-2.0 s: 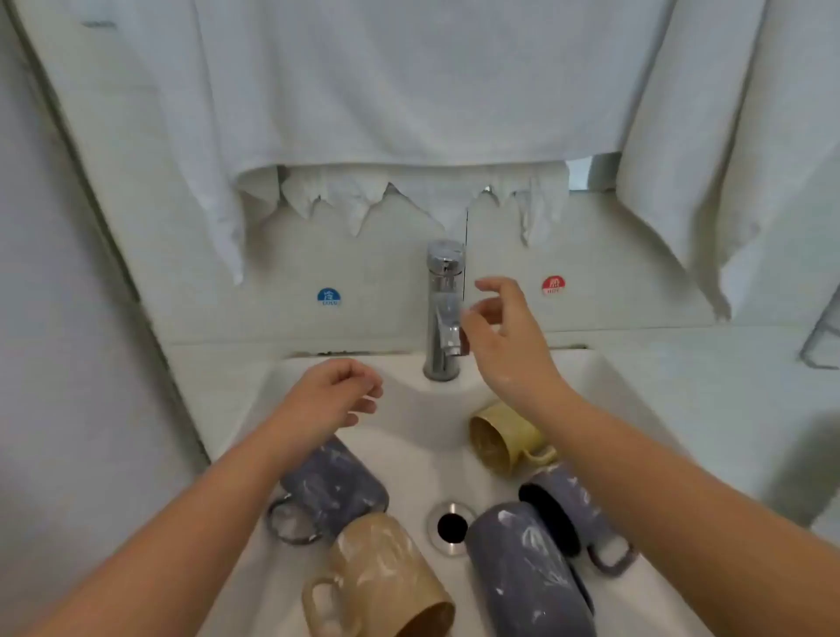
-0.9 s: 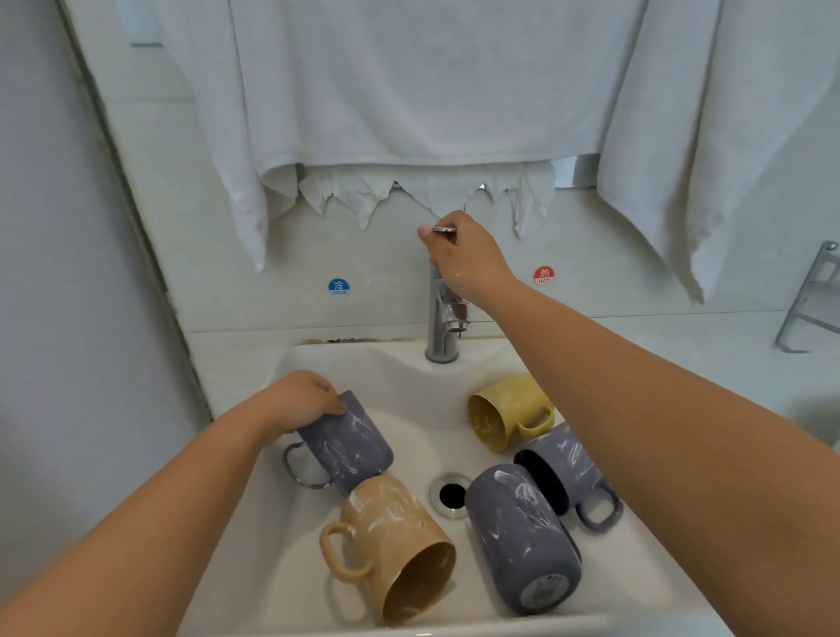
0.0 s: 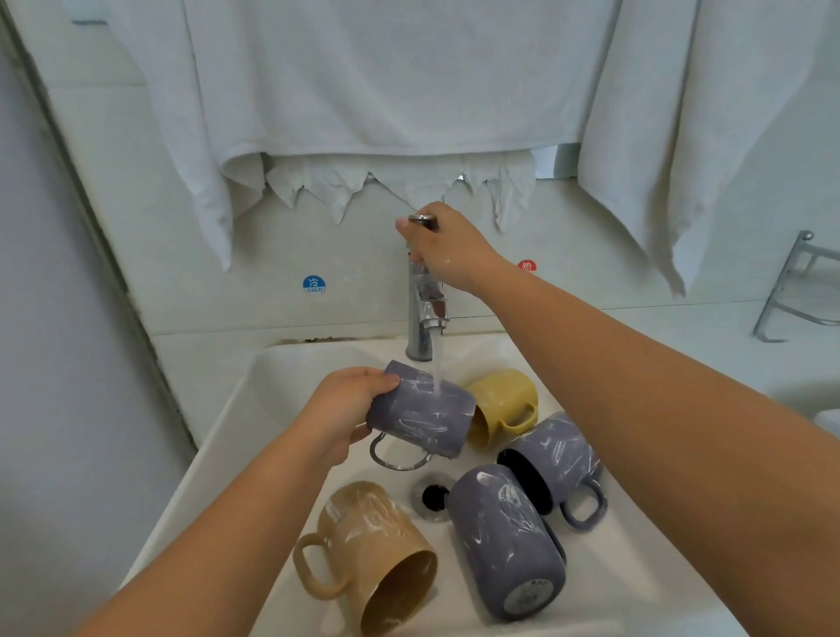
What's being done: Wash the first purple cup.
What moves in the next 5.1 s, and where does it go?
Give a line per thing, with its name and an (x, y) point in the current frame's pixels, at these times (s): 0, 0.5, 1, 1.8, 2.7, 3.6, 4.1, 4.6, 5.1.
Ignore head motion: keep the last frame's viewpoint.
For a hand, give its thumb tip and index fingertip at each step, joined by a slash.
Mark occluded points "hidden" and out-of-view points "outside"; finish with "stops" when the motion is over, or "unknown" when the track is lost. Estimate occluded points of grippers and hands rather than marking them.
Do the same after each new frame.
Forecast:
small purple mug: (421, 411) (428, 411) (431, 401) (435, 384) (434, 377) (431, 377) (419, 382) stops
left hand: (395, 380)/(397, 384) (401, 385)/(402, 389) (403, 375)/(410, 383) (406, 372)/(407, 375) (428, 356)/(428, 352) (410, 355)/(430, 357) (394, 353)/(407, 355) stops
right hand: (396, 216)/(408, 232) (403, 218)/(418, 213) (419, 355)/(423, 370) (444, 337)/(448, 338) (436, 341)/(444, 323) (445, 330)/(438, 335) (423, 350)/(430, 329) (436, 334)/(431, 338) (426, 338)/(425, 343)

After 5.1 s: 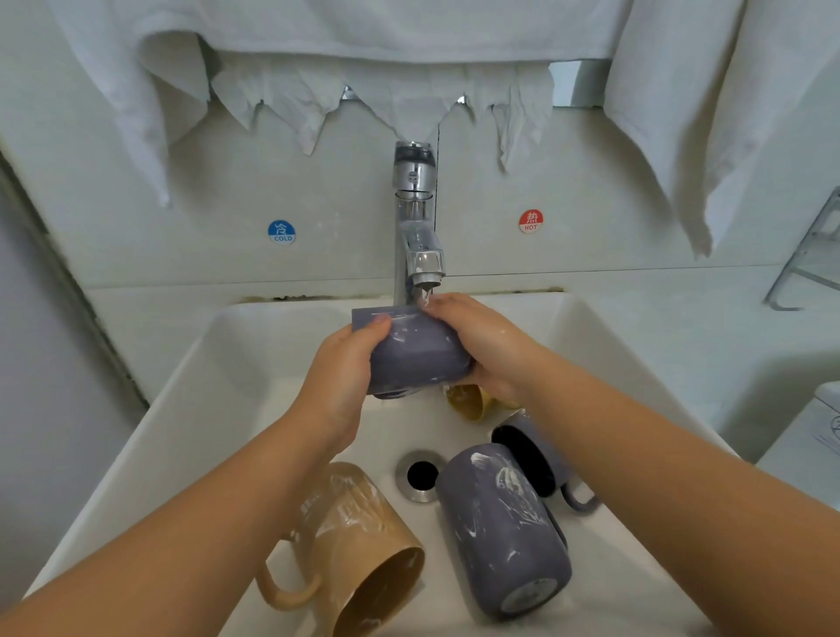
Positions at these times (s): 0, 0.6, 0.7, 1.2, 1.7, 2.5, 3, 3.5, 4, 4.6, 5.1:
small purple mug: (412, 351) (413, 356) (413, 356) (417, 351) (427, 346) (436, 336) (410, 350) (413, 354) (415, 354) (420, 349) (414, 355)
left hand: (381, 316)/(398, 317) (378, 312)/(399, 326) (379, 312)/(402, 325) (387, 314)/(417, 320) (411, 318)/(423, 320) (430, 327)/(432, 314) (373, 301)/(379, 314) (385, 312)/(386, 315) (392, 312)/(380, 305) (393, 311)/(383, 304) (388, 312)/(381, 313)
right hand: (415, 298)/(413, 304) (403, 306)/(426, 311) (417, 300)/(425, 310) (410, 320)/(422, 309) (422, 306)/(426, 312) (458, 289)/(450, 295) (405, 332)/(421, 307) (410, 320)/(422, 312) (405, 319)/(426, 319) (434, 293)/(438, 302) (425, 309)/(429, 306)

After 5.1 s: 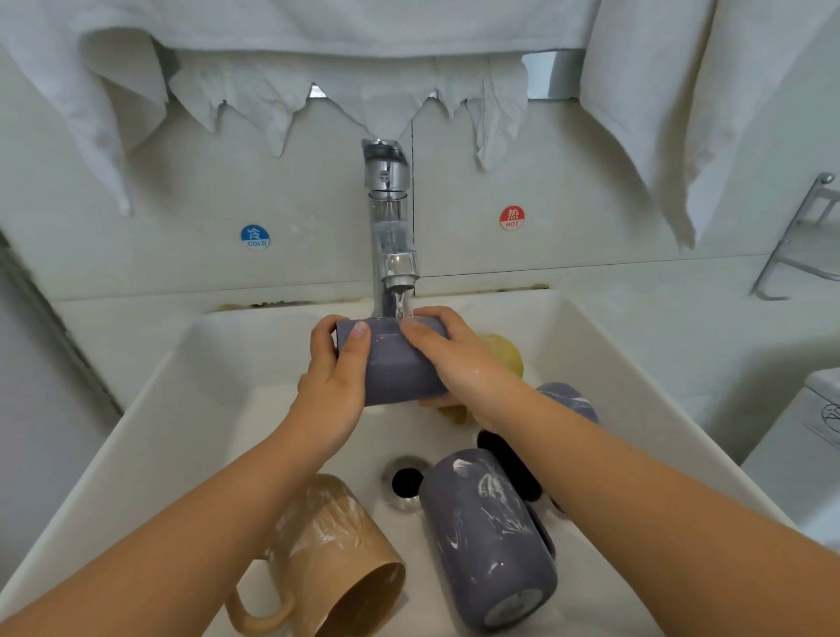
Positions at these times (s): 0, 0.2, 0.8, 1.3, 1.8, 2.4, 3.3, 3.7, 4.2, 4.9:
small purple mug: (392, 360) (395, 360) (396, 371) (388, 349) (379, 345) (382, 353) (396, 351) (410, 348) (408, 354) (416, 351)
left hand: (363, 317)/(358, 318) (372, 312)/(365, 314) (362, 303)/(379, 320) (351, 309)/(362, 330) (333, 311)/(361, 322) (345, 324)/(360, 333) (380, 324)/(373, 334) (377, 306)/(398, 322) (381, 320)/(405, 322) (397, 330)/(407, 326)
right hand: (402, 312)/(407, 309) (377, 324)/(413, 311) (375, 327)/(391, 352) (378, 346)/(395, 307) (384, 311)/(396, 312) (391, 317)/(396, 320) (423, 288)/(416, 302) (433, 287)/(420, 292) (436, 288)/(420, 297) (454, 285)/(427, 298)

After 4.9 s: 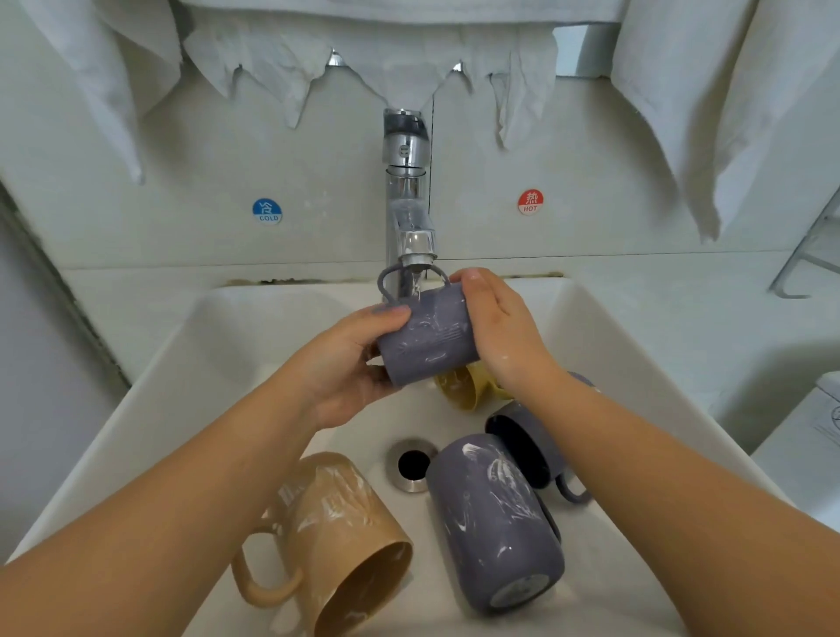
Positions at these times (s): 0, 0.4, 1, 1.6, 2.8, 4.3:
small purple mug: (428, 334) (429, 332) (412, 341) (408, 315) (414, 336) (404, 347)
left hand: (411, 312)/(420, 308) (419, 327)/(425, 310) (436, 308)/(426, 307) (391, 279)/(407, 314) (394, 308)/(414, 339) (419, 326)/(384, 316)
right hand: (470, 267)/(441, 280) (475, 265)/(446, 281) (461, 271)/(439, 283) (395, 294)/(436, 253) (419, 288)/(424, 278) (426, 288)/(411, 298)

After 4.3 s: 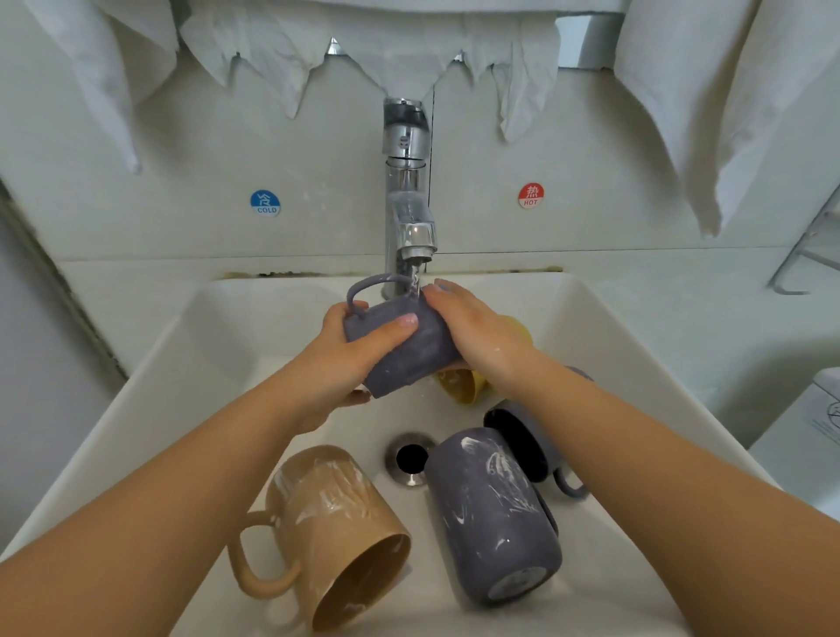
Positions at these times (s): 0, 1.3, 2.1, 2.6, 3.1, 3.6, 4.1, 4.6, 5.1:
small purple mug: (403, 340) (366, 341) (369, 340) (376, 341) (357, 333) (368, 339) (365, 324) (376, 325) (386, 340)
left hand: (418, 319)/(383, 309) (392, 314)/(369, 323) (397, 316)/(350, 327) (406, 321)/(352, 317) (373, 296)/(352, 326) (368, 290)/(352, 330) (349, 279)/(370, 314) (359, 282)/(386, 309) (384, 300)/(406, 318)
right hand: (426, 281)/(410, 291) (414, 281)/(407, 298) (410, 292)/(417, 307) (422, 298)/(423, 320) (409, 286)/(395, 309) (394, 295)/(408, 322) (395, 296)/(374, 295) (402, 308)/(380, 293) (387, 311)/(386, 296)

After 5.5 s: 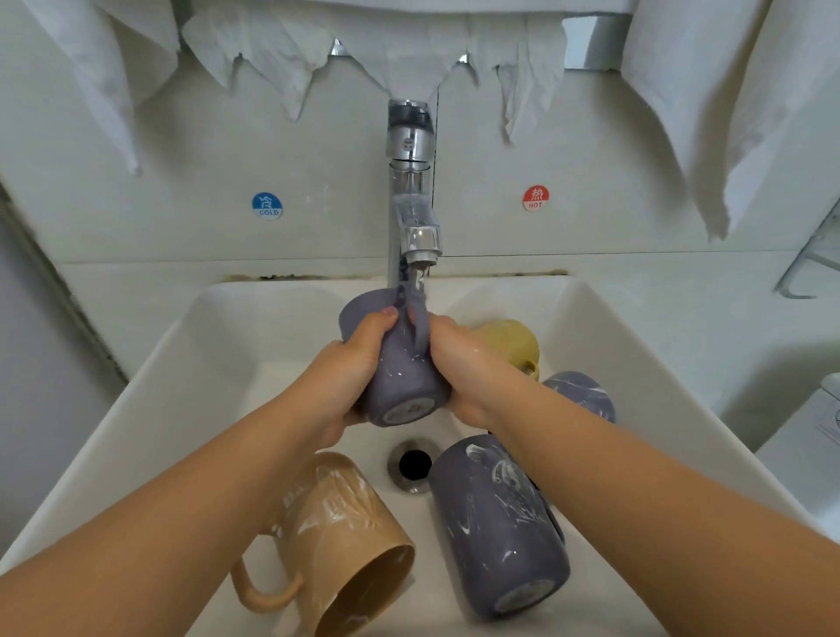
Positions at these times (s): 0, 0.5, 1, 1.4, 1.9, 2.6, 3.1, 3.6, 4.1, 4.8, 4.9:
small purple mug: (395, 356) (384, 368) (392, 385) (376, 358) (365, 340) (359, 340) (363, 335) (367, 326) (362, 314) (372, 319) (370, 323)
left hand: (395, 307)/(405, 344) (404, 309)/(411, 356) (418, 321)/(419, 379) (391, 307)/(368, 339) (398, 312)/(332, 305) (367, 286)/(343, 321) (380, 289)/(367, 314) (410, 297)/(336, 299) (400, 289)/(351, 281) (413, 313)/(354, 272) (404, 310)/(363, 278)
right hand: (400, 308)/(394, 331) (415, 300)/(407, 319) (397, 301)/(429, 330) (414, 288)/(413, 307) (412, 300)/(421, 322) (390, 296)/(378, 308) (413, 295)/(412, 313) (411, 293)/(421, 339) (419, 295)/(430, 325) (428, 299)/(435, 321) (428, 300)/(431, 318)

